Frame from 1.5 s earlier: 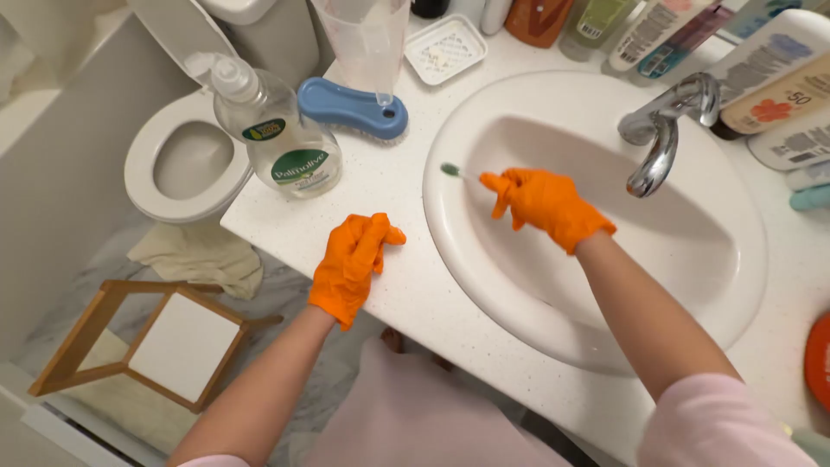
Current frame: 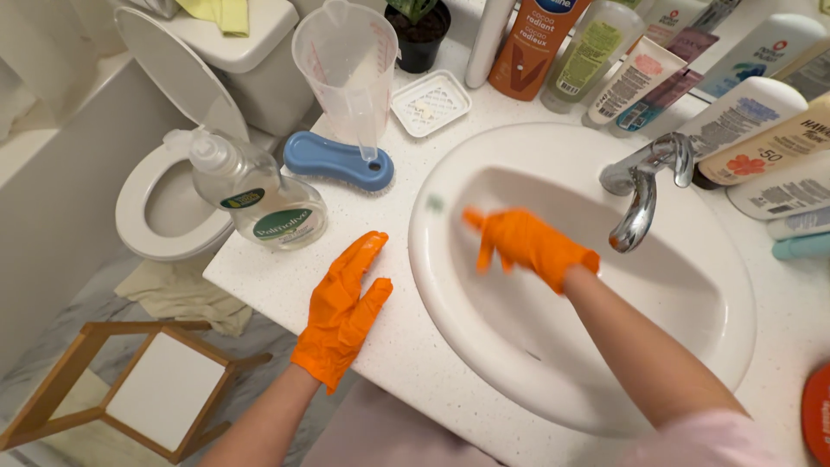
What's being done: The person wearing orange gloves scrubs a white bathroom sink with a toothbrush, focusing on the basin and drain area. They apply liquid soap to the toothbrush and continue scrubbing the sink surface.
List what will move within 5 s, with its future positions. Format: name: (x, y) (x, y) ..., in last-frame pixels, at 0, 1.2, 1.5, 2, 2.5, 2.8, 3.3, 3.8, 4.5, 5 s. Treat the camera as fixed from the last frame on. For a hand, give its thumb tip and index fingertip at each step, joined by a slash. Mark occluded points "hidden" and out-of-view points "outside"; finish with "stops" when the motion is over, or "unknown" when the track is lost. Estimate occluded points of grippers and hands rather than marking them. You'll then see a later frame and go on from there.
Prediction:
green-bristled toothbrush: (463, 213) (469, 283) (483, 341) (479, 301) (452, 288) (481, 320) (495, 313) (468, 303) (488, 354) (491, 324)
left hand: (384, 286)/(378, 241) (398, 288)/(397, 248) (391, 276)/(389, 242) (396, 277)/(396, 243) (396, 282)/(396, 247) (397, 284)/(397, 250) (398, 288)/(398, 254) stops
right hand: (494, 213)/(478, 230) (474, 281)/(501, 303) (466, 304)/(490, 318) (484, 303)/(511, 321) (465, 289)/(484, 309) (501, 317)/(499, 325) (498, 312)/(531, 331) (478, 302)/(500, 322) (489, 356)/(529, 358) (498, 319)/(534, 340)

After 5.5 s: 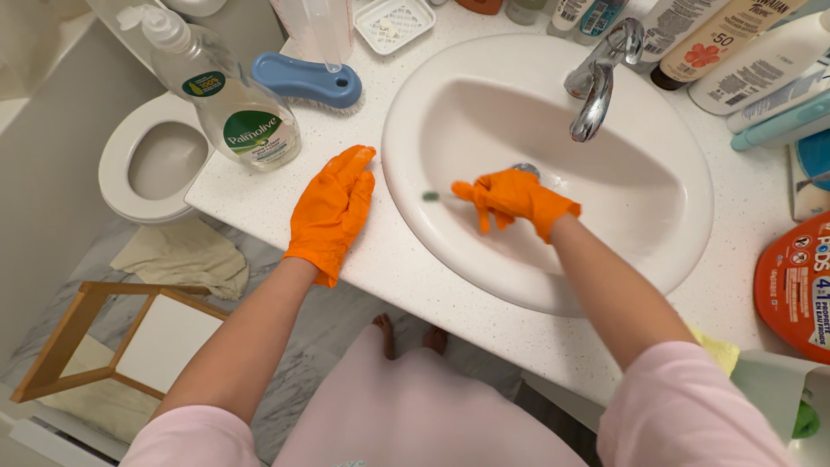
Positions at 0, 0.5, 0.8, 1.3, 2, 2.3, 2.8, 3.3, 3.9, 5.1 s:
green-bristled toothbrush: (456, 196) (447, 198) (569, 270) (500, 295) (492, 290) (465, 276) (465, 287) (517, 316) (451, 302) (573, 322)
left hand: (369, 179)/(370, 152) (367, 178)/(371, 153) (363, 181)/(366, 156) (389, 186)/(392, 142) (387, 197)/(391, 147) (389, 198)/(388, 141) (388, 201)/(383, 142) (384, 200)/(378, 143) (387, 193)/(386, 140) (385, 193)/(388, 143)
right hand: (461, 192)/(481, 214) (451, 195)/(481, 217) (582, 272)/(605, 295) (499, 307)/(490, 326) (494, 298)/(474, 336) (473, 291)/(451, 332) (463, 312)/(465, 319) (477, 347)/(511, 315) (460, 325)/(441, 336) (526, 354)/(534, 366)

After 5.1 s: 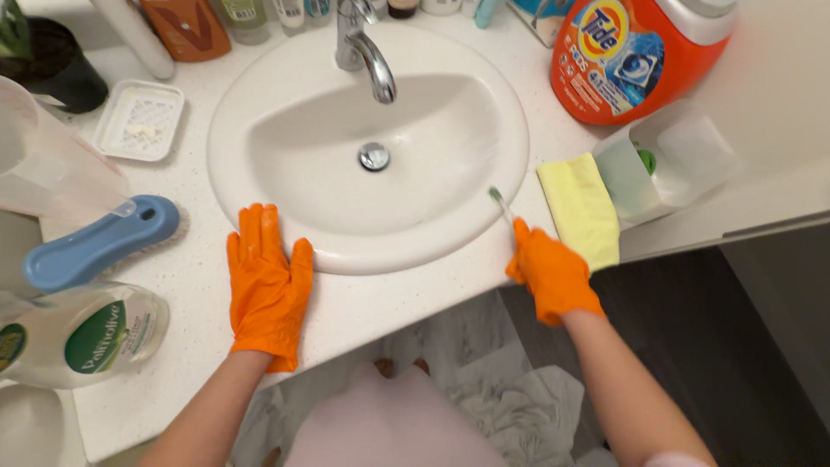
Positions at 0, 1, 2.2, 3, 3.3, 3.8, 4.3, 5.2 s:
green-bristled toothbrush: (510, 215) (539, 152) (427, 120) (419, 123) (446, 163) (406, 195) (431, 157) (533, 181)
chrome faucet lever: (355, 8) (355, 8) (368, 21) (368, 18) outside outside stops
left hand: (306, 247)/(270, 207) (321, 232)/(280, 197) outside/(421, 8) outside outside (309, 80)/(338, 91) (268, 167)/(287, 162) (338, 186)/(326, 166)
right hand: (501, 264)/(513, 266) (554, 185)/(549, 173) (435, 113)/(448, 153) (424, 112)/(438, 168) (443, 177)/(449, 174) (431, 207)/(429, 201) (433, 184)/(441, 180) (544, 198)/(533, 200)

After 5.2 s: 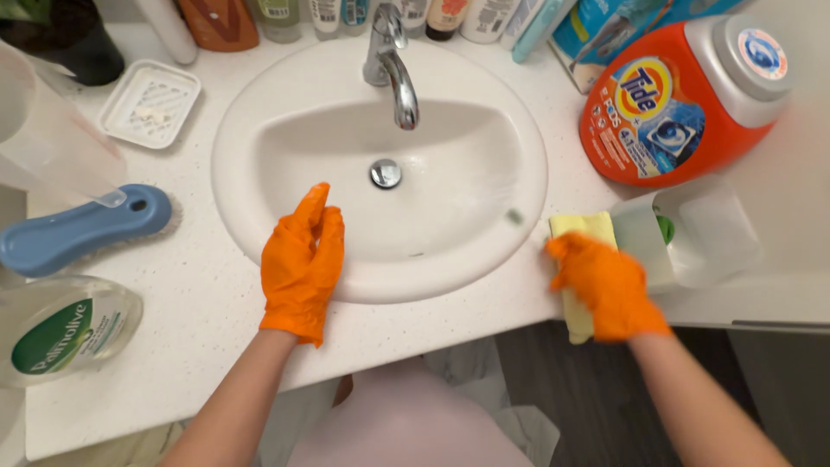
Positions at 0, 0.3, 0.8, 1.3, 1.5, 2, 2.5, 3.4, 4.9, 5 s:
green-bristled toothbrush: (541, 236) (535, 239) (533, 254) (541, 230) (552, 230) (563, 196) (563, 218) (526, 246) (553, 167) (559, 136)
left hand: (336, 219)/(327, 193) (356, 225)/(339, 187) (368, 214)/(333, 172) (379, 215)/(338, 172) (376, 215)/(337, 173) (375, 213)/(337, 173) (375, 211)/(336, 170) (376, 209)/(339, 168) (375, 212)/(327, 171) (375, 211)/(326, 169)
right hand: (550, 257)/(537, 255) (532, 263)/(522, 267) (541, 260)/(533, 273) (550, 240)/(545, 251) (558, 263)/(554, 230) (577, 213)/(562, 224) (575, 232)/(561, 243) (539, 259)/(534, 257) (560, 178)/(557, 193) (565, 150)/(561, 169)

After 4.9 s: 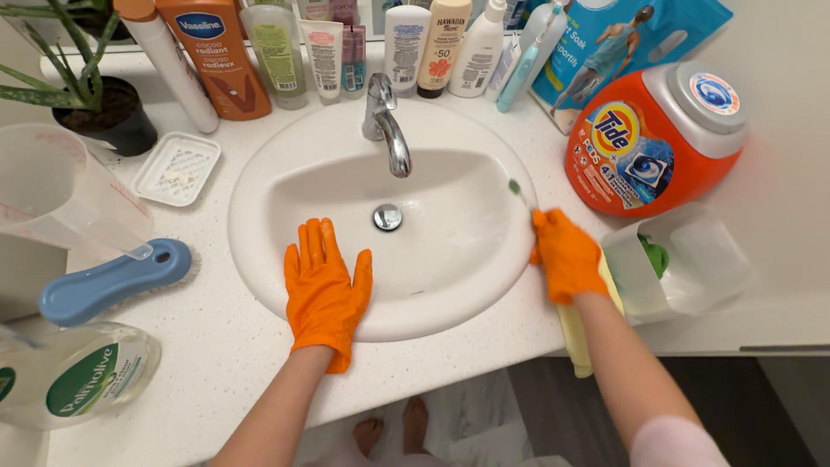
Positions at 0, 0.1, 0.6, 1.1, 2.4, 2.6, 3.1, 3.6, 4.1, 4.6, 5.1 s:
green-bristled toothbrush: (530, 208) (532, 180) (535, 196) (541, 212) (471, 157) (469, 150) (490, 150) (483, 162) (512, 169) (509, 145) (522, 163)
left hand: (367, 256)/(323, 222) (367, 256)/(323, 220) (365, 253)/(322, 221) (362, 249)/(318, 218) (351, 245)/(310, 216) stops
right hand: (537, 217)/(537, 231) (539, 192)/(538, 209) (541, 206)/(540, 224) (540, 223)/(532, 240) (483, 171)/(474, 170) (477, 171)/(484, 167) (478, 160)/(482, 172) (485, 179)/(489, 175) (543, 196)/(531, 176) (538, 144)/(530, 141) (568, 186)/(537, 161)

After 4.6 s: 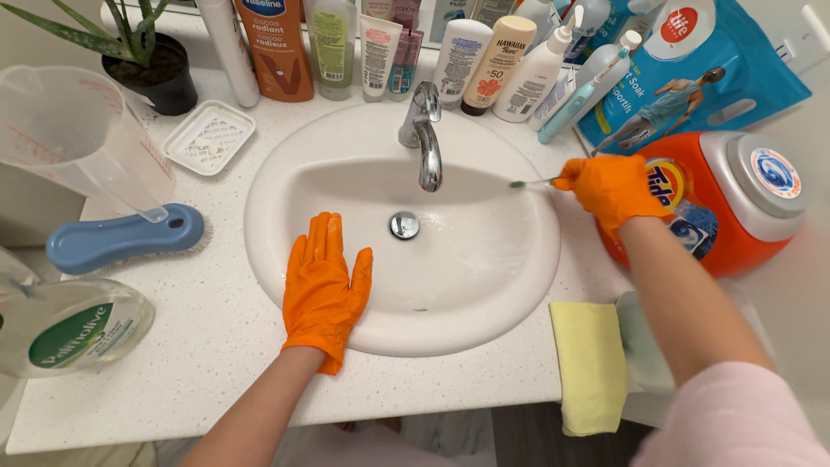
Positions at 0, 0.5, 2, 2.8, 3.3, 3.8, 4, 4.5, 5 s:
green-bristled toothbrush: (547, 182) (558, 203) (543, 295) (549, 276) (560, 265) (563, 269) (545, 290) (533, 264) (451, 251)
left hand: (367, 253)/(334, 217) (365, 255)/(332, 219) (366, 259)/(330, 223) (364, 261)/(328, 224) (366, 257)/(330, 222) (368, 256)/(333, 220) (368, 261)/(333, 227) (187, 377)/(81, 386) (127, 306)/outside
right hand: (578, 187)/(570, 182) (602, 237)/(574, 205) (585, 342)/(571, 309) (578, 318)/(569, 283) (612, 325)/(580, 281) (595, 314)/(568, 267) (576, 329)/(562, 296) (558, 280)/(553, 272) (483, 281)/(482, 255)

